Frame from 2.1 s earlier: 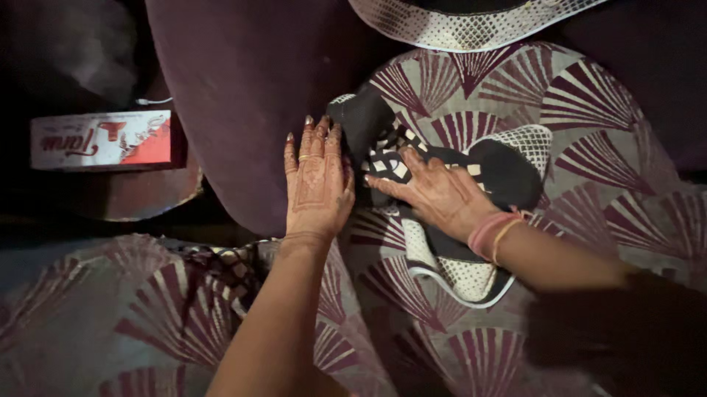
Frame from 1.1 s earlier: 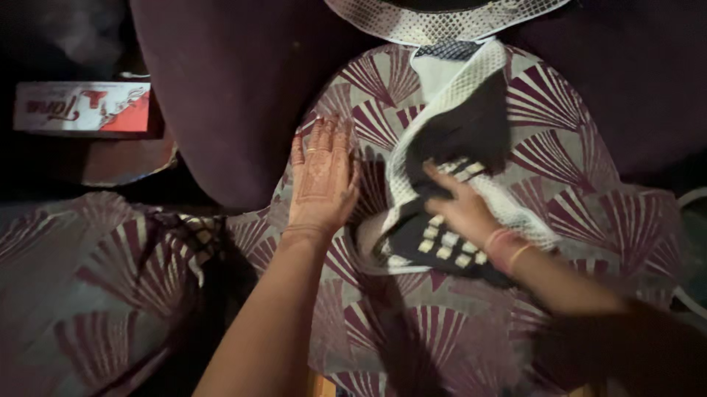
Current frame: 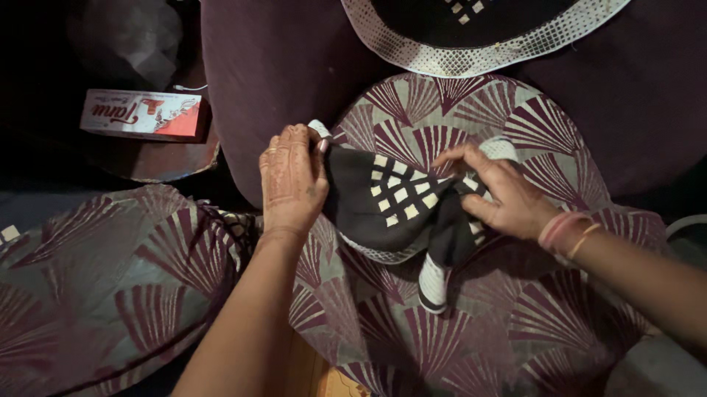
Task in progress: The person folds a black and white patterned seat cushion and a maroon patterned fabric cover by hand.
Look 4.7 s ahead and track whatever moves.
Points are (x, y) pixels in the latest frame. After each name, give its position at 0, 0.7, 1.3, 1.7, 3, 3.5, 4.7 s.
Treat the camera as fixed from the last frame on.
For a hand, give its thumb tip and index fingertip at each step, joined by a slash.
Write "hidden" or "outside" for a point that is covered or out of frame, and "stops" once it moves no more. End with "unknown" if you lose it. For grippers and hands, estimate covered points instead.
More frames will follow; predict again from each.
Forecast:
black seat cover with white squares and lace border: (407, 198) (434, 264) (436, 260) (439, 252) (472, 210) (481, 192) (485, 182)
left hand: (321, 142)/(313, 134) (346, 213)/(331, 171) (358, 164)/(367, 132) (354, 138)/(365, 120) (343, 122)/(327, 114) (343, 116)/(334, 118) (403, 81)/(378, 81)
right hand: (463, 199)/(443, 165) (425, 233)/(417, 203) (406, 237)/(386, 164) (398, 200)/(404, 115) (537, 164)/(534, 131) (590, 75)/(595, 79) (530, 86)/(526, 66)

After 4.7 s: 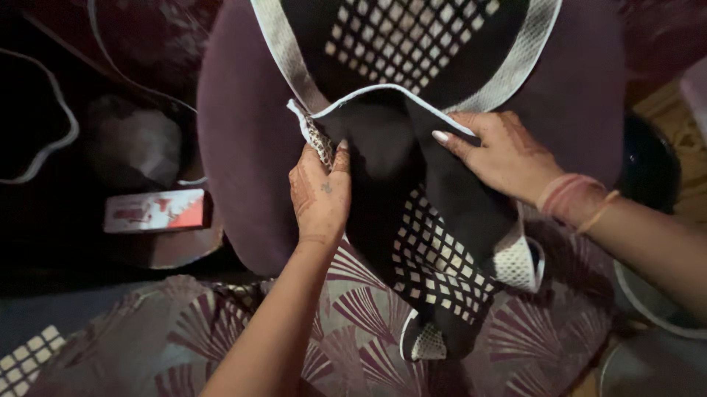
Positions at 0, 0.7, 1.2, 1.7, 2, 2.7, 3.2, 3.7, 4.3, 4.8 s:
black seat cover with white squares and lace border: (425, 215) (357, 88) outside outside outside hidden hidden hidden hidden hidden
left hand: (345, 144)/(328, 146) outside unknown
right hand: (439, 137)/(438, 122) outside unknown

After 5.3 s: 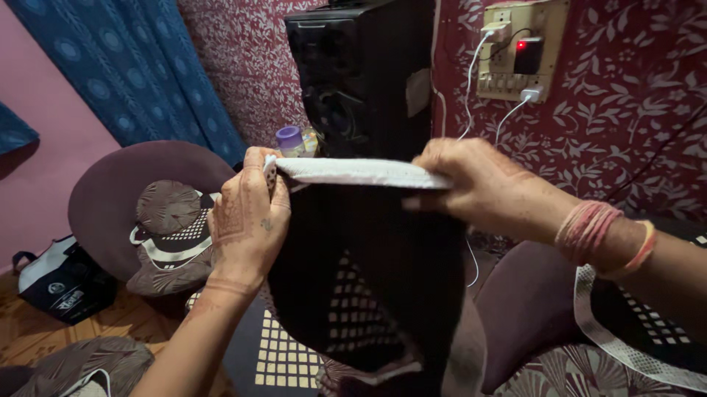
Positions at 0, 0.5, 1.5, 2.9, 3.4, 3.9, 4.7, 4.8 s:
black seat cover with white squares and lace border: (370, 276) (379, 263) (534, 296) outside outside outside outside outside
left hand: (282, 170)/(273, 158) (280, 159)/(266, 159) (384, 166)/(404, 147) (619, 262)/(650, 258) (636, 271)/(686, 263) (674, 279)/outside (665, 306)/(677, 296) (644, 300)/(660, 288)
right hand: (402, 210)/(394, 180) (424, 187)/(421, 152) (669, 150)/(665, 136) outside outside outside outside outside

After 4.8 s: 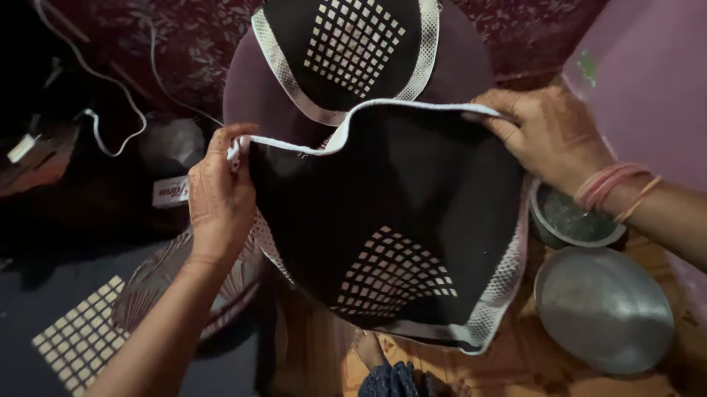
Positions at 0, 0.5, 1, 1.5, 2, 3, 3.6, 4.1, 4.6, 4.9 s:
black seat cover with white squares and lace border: (392, 229) (385, 208) (384, 211) (381, 217) (373, 211) (371, 224) (373, 219) stops
left hand: (243, 150)/(249, 130) (284, 144)/(273, 147) (291, 152)/(274, 157) (290, 166)/(283, 164) (328, 192)/(314, 170) (354, 192)/(347, 173) (347, 185)/(336, 169) (345, 180)/(334, 163) stops
right hand: (480, 118)/(469, 109) (457, 120)/(451, 113) (434, 121)/(432, 120) (419, 133)/(421, 129) (391, 165)/(392, 145) (386, 188)/(384, 162) (362, 220)/(354, 195) (394, 161)/(398, 139) (382, 193)/(378, 169) (398, 163)/(399, 141)

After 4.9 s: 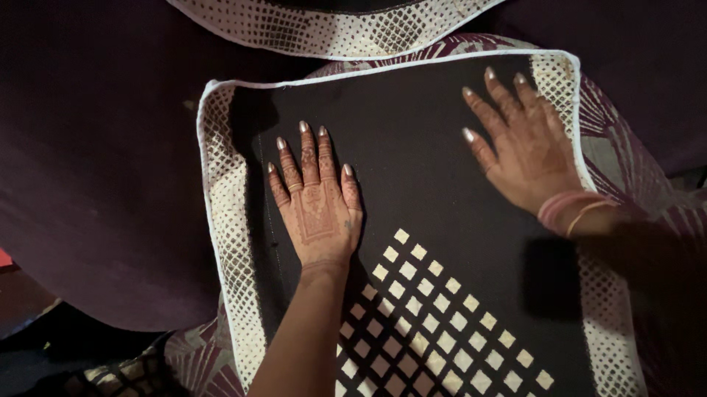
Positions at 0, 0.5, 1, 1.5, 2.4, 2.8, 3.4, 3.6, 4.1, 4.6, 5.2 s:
black seat cover with white squares and lace border: (411, 251) (423, 256) (433, 251) (438, 248) (458, 237) (465, 234) (465, 234) (463, 234) (466, 242) stops
left hand: (346, 169)/(320, 130) (397, 160)/(366, 116) (416, 161)/(388, 116) (415, 157)/(385, 113) (424, 151)/(386, 111) (425, 151)/(389, 109) (430, 148)/(395, 102) (428, 141)/(393, 95) (431, 143)/(400, 95) (432, 137)/(399, 89) (427, 141)/(399, 92)
right hand: (466, 137)/(470, 85) (530, 81)/(522, 49) (535, 71)/(537, 60) (466, 119)/(519, 48) (489, 89)/(493, 18) (487, 79)/(504, 43) (493, 72)/(502, 26) (497, 65)/(517, 8) (480, 49)/(513, 27) (512, 57)/(527, 47) (485, 51)/(521, 24)

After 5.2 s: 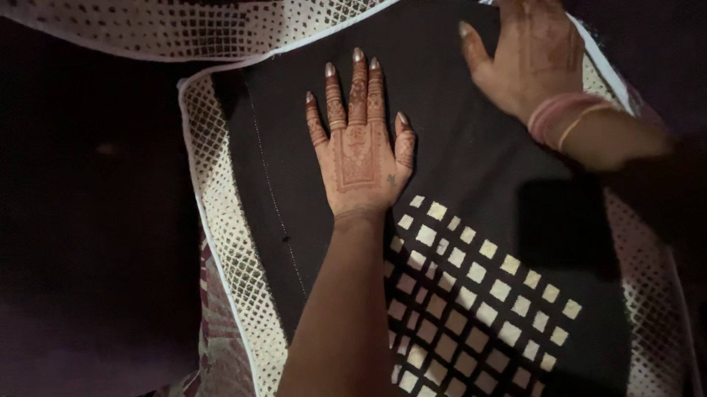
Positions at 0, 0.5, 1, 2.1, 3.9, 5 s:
black seat cover with white squares and lace border: (433, 224) (429, 222) (427, 218) (432, 214) (432, 208) (431, 200)
left hand: (399, 116)/(372, 61) (398, 119)/(371, 64) (397, 114)/(372, 57) (397, 106)/(370, 48) (403, 87)/(376, 15) (407, 76)/outside
right hand: (464, 24)/outside (503, 46)/(534, 15) (495, 33)/(529, 10) (536, 7)/(549, 9) outside outside

